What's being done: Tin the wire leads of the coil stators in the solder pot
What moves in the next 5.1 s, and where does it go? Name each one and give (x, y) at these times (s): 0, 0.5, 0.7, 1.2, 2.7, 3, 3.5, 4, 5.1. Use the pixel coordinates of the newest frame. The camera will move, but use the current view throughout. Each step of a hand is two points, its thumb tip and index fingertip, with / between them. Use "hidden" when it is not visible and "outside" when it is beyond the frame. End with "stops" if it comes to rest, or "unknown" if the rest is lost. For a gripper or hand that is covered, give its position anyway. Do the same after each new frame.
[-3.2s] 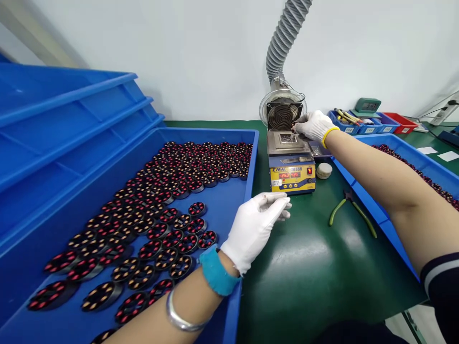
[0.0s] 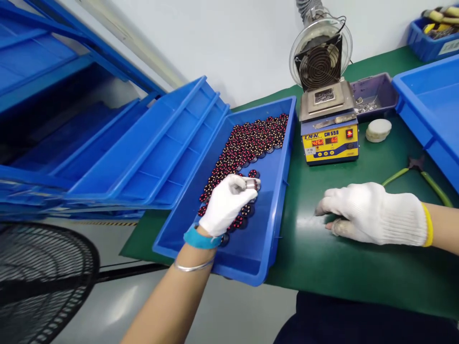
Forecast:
black coil stator with red marks: (252, 183) (310, 161) (314, 171) (316, 174) (325, 172) (327, 168) (327, 163) (328, 165) (329, 62)
left hand: (259, 191)/(253, 190) (323, 170)/(315, 147) (321, 182)/(315, 160) (318, 180)/(317, 161) (320, 177)/(311, 178) (324, 182)/(306, 199) (330, 190)/(316, 201) (316, 168)/(311, 177) (339, 204)/(332, 210)
right hand: (329, 226)/(320, 218) (327, 186)/(318, 174) (327, 191)/(313, 180) (335, 160)/(331, 149) (334, 179)/(322, 158) (332, 173)/(324, 155) (333, 168)/(326, 149) (333, 170)/(324, 150) (333, 72)/(329, 53)

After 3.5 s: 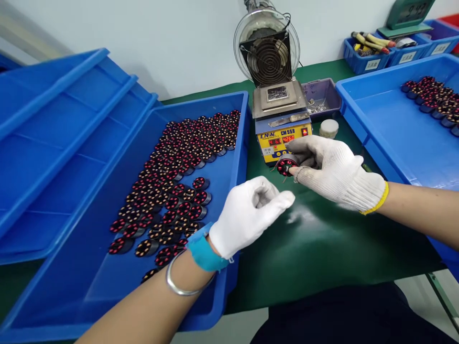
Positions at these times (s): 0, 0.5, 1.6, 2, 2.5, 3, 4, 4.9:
black coil stator with red marks: (286, 165) (287, 167) (279, 60) (276, 77) (265, 80) (263, 110) hidden (286, 75)
left hand: (291, 194)/(278, 207) (274, 171)/(270, 182) (301, 206)/(296, 213) (303, 212)/(296, 217) (288, 180)/(287, 172) (277, 169)/(275, 164) (265, 161)/(263, 150) (269, 164)/(273, 161)
right hand: (292, 170)/(284, 150) (292, 172)/(282, 151) (284, 71)/(278, 51) (286, 81)/(276, 72) (265, 81)/(262, 62) (268, 111)/(257, 90) unknown

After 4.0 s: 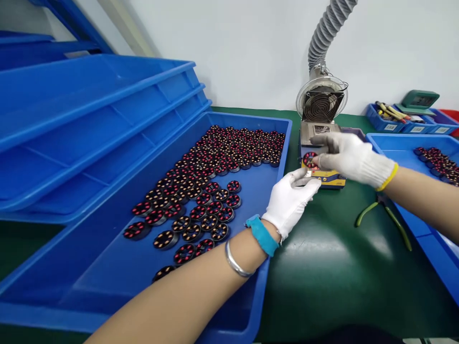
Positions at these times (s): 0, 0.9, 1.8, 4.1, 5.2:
black coil stator with red marks: hidden hidden hidden (261, 184) (323, 191)
left hand: (322, 181)/(313, 172) (322, 184)/(318, 183) (326, 185)/(321, 185) (269, 182)/(261, 184) (322, 198)/(325, 180)

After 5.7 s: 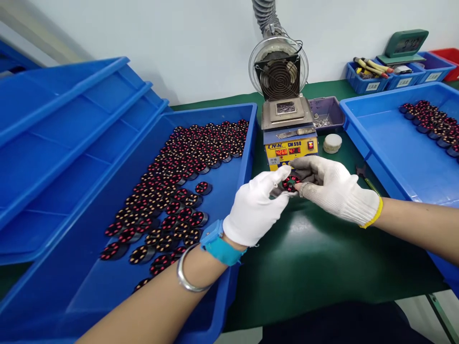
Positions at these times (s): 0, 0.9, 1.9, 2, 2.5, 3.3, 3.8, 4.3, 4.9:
black coil stator with red marks: (290, 183) (291, 184) (296, 176) (297, 174) (298, 171) (291, 83) (285, 98) (272, 106) (282, 145)
left hand: (282, 191)/(289, 170) (275, 179)/(292, 171) (291, 188)/(291, 192) (280, 190)/(284, 194) (302, 198)/(295, 212) (308, 216)/(294, 227) (308, 224)/(296, 230) (287, 174)/(285, 170) (280, 170)/(280, 174)
right hand: (296, 188)/(287, 166) (302, 189)/(290, 167) (304, 183)/(293, 160) (305, 180)/(296, 157) (304, 177)/(298, 154) (295, 92)/(289, 73) (287, 96)/(284, 91) (270, 108)/(272, 96) (280, 148)/(277, 140)

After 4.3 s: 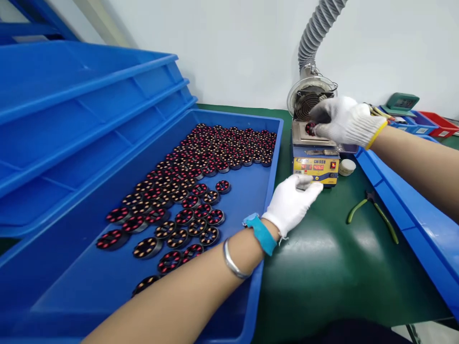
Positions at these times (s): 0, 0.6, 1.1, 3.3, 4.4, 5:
black coil stator with red marks: (312, 128) (319, 160) (323, 122) hidden hidden hidden
black coil stator with red marks: hidden hidden hidden (287, 167) (320, 193) (319, 191)
left hand: (323, 185)/(316, 181) (320, 179)/(314, 184) (324, 184)/(316, 188) (294, 163)/(289, 167) (325, 198)/(318, 183) (310, 201)/(314, 198)
right hand: (312, 129)/(312, 120) (318, 162)/(314, 155) (323, 122)/(325, 118) (370, 195)/(361, 175) unknown

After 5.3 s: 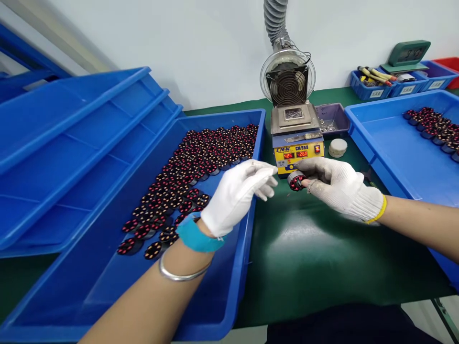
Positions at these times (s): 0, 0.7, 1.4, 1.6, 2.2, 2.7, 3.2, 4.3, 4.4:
black coil stator with red marks: (296, 181) (298, 178) (298, 177) (296, 180) (299, 170) (300, 87) (297, 97) (287, 142) (290, 130)
left hand: (277, 175)/(279, 178) (305, 189)/(290, 192) (283, 171)/(279, 183) (282, 169)/(281, 184) (297, 175)/(290, 189) (310, 200)/(294, 215) (312, 206)/(302, 218) (285, 168)/(288, 169) (286, 168)/(289, 170)
right hand: (303, 182)/(293, 168) (302, 179)/(296, 168) (301, 179)/(295, 167) (301, 183)/(294, 168) (303, 176)/(298, 161) (303, 94)/(303, 82) (298, 101)/(296, 90) (284, 143)/(282, 137) (288, 133)/(286, 125)

